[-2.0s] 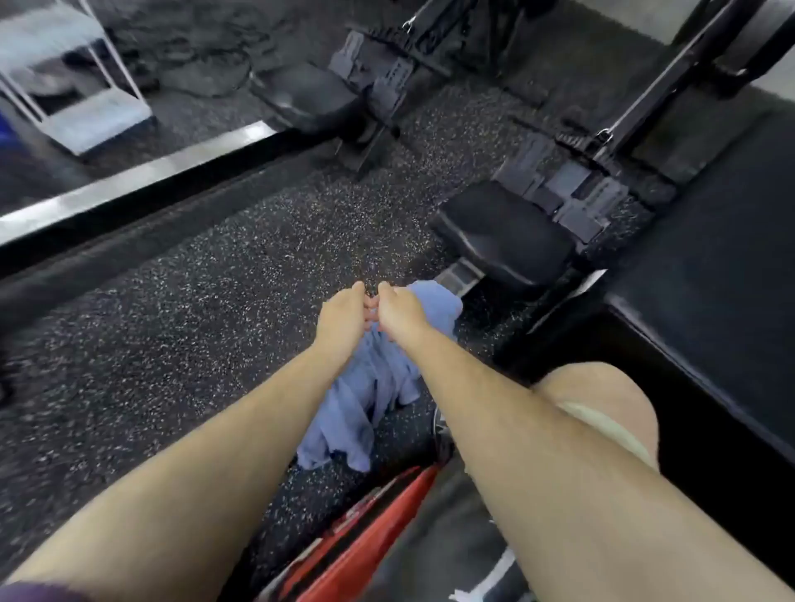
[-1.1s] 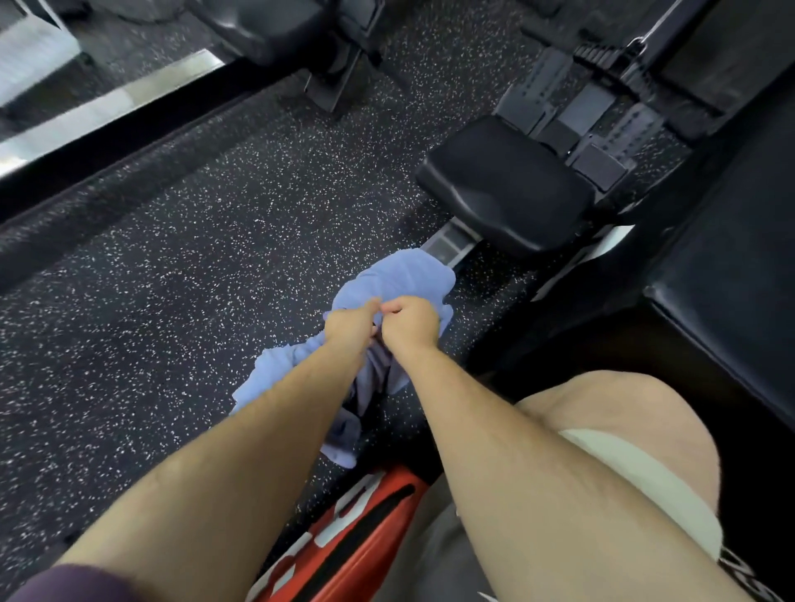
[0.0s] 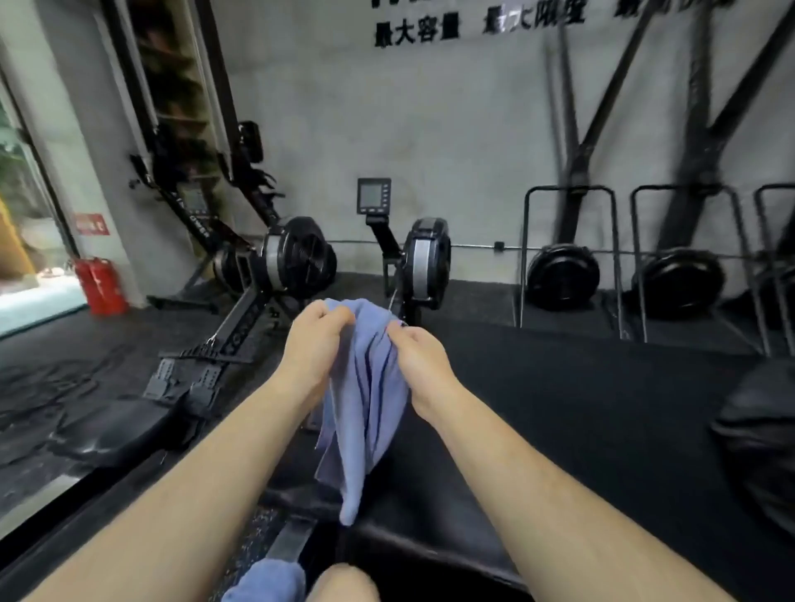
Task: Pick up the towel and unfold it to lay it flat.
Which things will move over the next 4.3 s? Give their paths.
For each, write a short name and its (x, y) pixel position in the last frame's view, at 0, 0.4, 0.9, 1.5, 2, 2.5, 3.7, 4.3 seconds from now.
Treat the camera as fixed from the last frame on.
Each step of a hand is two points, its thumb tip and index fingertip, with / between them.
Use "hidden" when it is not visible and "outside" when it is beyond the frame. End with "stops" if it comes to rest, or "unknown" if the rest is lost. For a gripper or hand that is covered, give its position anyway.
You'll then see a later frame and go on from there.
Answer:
blue towel: (361, 391) (534, 396) (568, 418) (543, 361) (561, 346) (552, 370) (537, 446) (539, 455)
left hand: (346, 321)/(333, 326) (509, 289)/(508, 289) (500, 322)/(502, 319) (468, 273)/(456, 268) (467, 248)/(472, 229) (473, 250)/(475, 254) (468, 469)/(471, 471) (466, 485)/(469, 487)
right hand: (391, 321)/(391, 351) (541, 289)/(545, 293) (676, 318)/(663, 332) (668, 295)/(672, 271) (704, 249)/(709, 212) (667, 269)/(658, 274) (629, 510)/(620, 506) (633, 518)/(626, 520)

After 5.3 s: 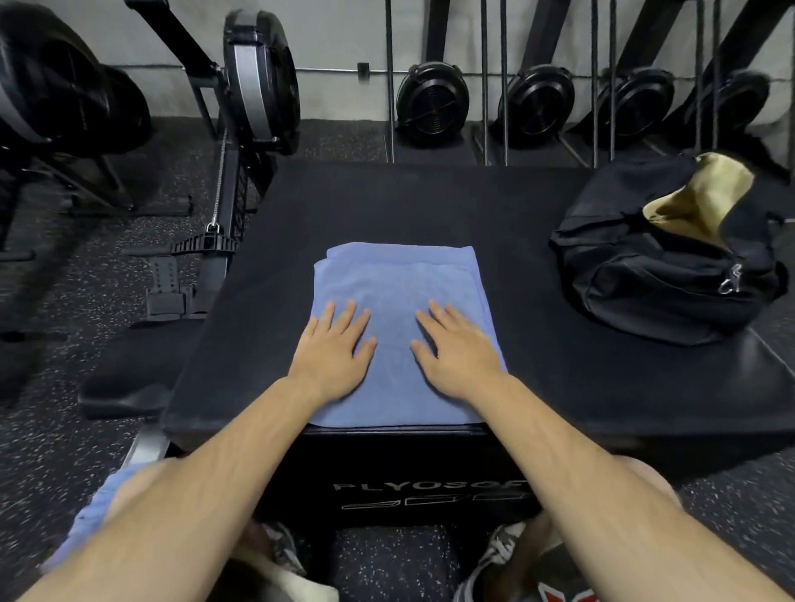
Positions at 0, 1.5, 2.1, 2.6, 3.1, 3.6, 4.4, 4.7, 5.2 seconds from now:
blue towel: (400, 333) (392, 351) (391, 347) (403, 351) (403, 351) (407, 344) (404, 306) (403, 266) (395, 147)
left hand: (372, 337)/(364, 309) (338, 249)/(339, 247) (337, 249)/(337, 244) (331, 250)/(334, 248) (335, 254)/(339, 255) (335, 253)/(339, 256) (299, 197)/(303, 194) (272, 140)/(283, 153) outside
right hand: (417, 338)/(422, 309) (352, 257)/(352, 262) (349, 251)/(367, 272) (430, 263)/(440, 269) (470, 254)/(468, 253) (458, 247)/(472, 243) (487, 211)/(482, 212) (505, 153)/(518, 167) outside/(613, 38)

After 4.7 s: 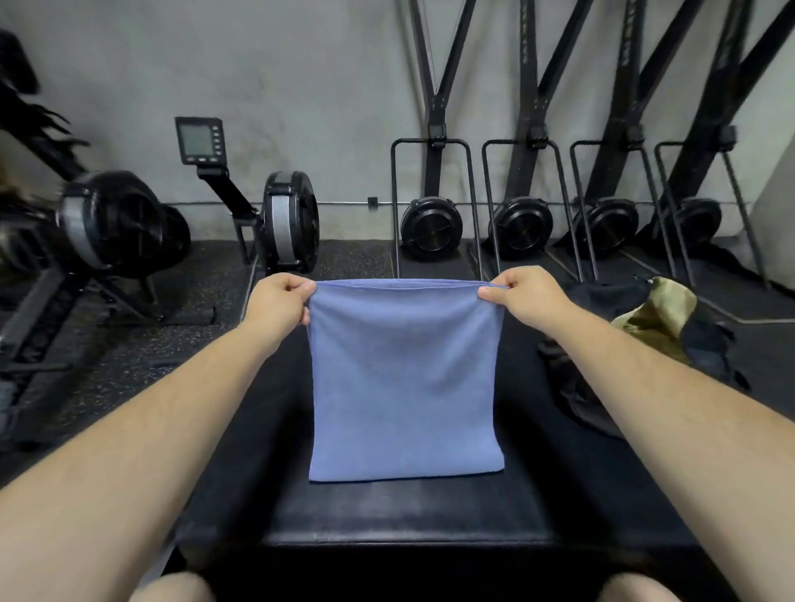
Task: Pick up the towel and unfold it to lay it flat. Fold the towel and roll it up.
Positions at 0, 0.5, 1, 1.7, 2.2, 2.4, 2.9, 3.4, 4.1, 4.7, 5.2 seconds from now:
blue towel: (405, 379) (397, 293) (395, 347) (388, 388) (392, 420) (393, 425) (395, 424) stops
left hand: (305, 284)/(313, 293) (258, 183)/(271, 192) (286, 231)/(294, 234) (310, 424)/(310, 418) (295, 484)/(305, 470) (307, 488)/(313, 459) (364, 448)/(355, 432) (369, 394)/(369, 380) (333, 395)/(336, 387) (276, 441)/(290, 440) (310, 422)/(310, 417)
right hand: (481, 291)/(492, 301) (524, 197)/(536, 232) (495, 235)/(491, 245) (477, 426)/(467, 416) (486, 478)/(481, 462) (476, 476)/(478, 461) (410, 452)/(422, 421) (374, 425)/(379, 394) (310, 462)/(334, 425) (308, 499)/(301, 481) (322, 484)/(320, 477)

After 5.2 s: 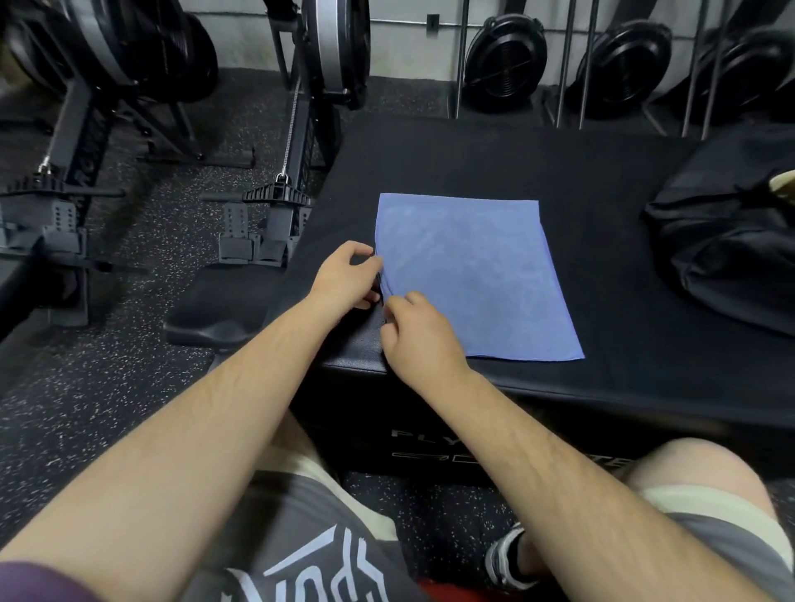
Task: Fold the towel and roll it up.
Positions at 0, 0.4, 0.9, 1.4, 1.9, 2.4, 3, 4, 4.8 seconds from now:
blue towel: (472, 276) (470, 277) (429, 276) (444, 274) (452, 285) stops
left hand: (379, 260)/(377, 255) (401, 231)/(395, 218) (341, 232)/(351, 213) (411, 208)/(415, 207) (460, 230)/(452, 233) (486, 234)/(483, 223) (487, 224)/(491, 232) (476, 257)/(472, 234) (450, 385)/(450, 344)
right hand: (395, 322)/(391, 315) (389, 326)/(381, 320) (351, 322)/(342, 319) (438, 306)/(432, 310) (510, 324)/(510, 327) (505, 326)/(510, 330) (509, 338)/(507, 336) (461, 318)/(473, 294) (484, 385)/(480, 351)

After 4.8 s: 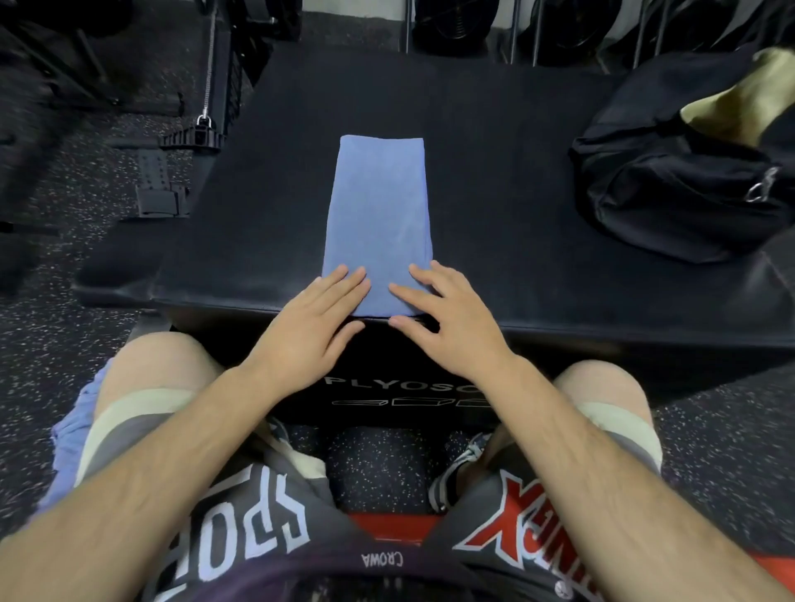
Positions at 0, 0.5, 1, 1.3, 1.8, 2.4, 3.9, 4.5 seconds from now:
blue towel: (379, 226) (381, 225) (382, 226) (382, 226) (381, 234) (381, 227) (384, 243) (394, 243)
left hand: (361, 322)/(363, 281) (335, 300)/(349, 289) (327, 287)/(342, 284) (334, 298)/(346, 275) (329, 282)/(346, 280) (330, 278)/(342, 259) (356, 282)/(354, 251) (367, 223)/(361, 231)
right hand: (395, 319)/(395, 288) (421, 300)/(412, 290) (430, 297)/(415, 281) (417, 300)/(413, 281) (425, 279)/(417, 283) (423, 286)/(417, 269) (395, 283)/(401, 263) (389, 262)/(402, 252)

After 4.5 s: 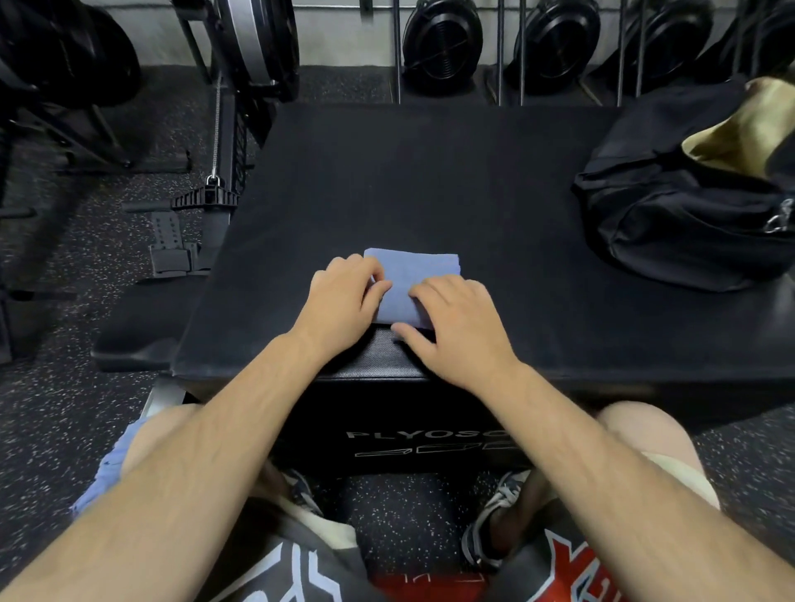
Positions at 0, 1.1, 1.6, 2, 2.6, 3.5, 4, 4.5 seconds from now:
blue towel: (407, 289) (416, 244) (402, 259) (386, 269) (376, 243) (287, 182) (289, 144) (288, 148)
left hand: (383, 280)/(377, 288) (426, 273)/(403, 243) (408, 289)/(397, 255) (352, 293)/(357, 261) (356, 289)/(357, 251) (314, 237)/(285, 202) (308, 175)/(286, 172) (298, 195)/(272, 170)
right hand: (408, 318)/(420, 306) (424, 241)/(431, 240) (413, 276)/(415, 239) (435, 280)/(417, 250) (428, 248)/(411, 200) (285, 212)/(282, 195) (288, 169)/(303, 190) (288, 179)/(311, 192)

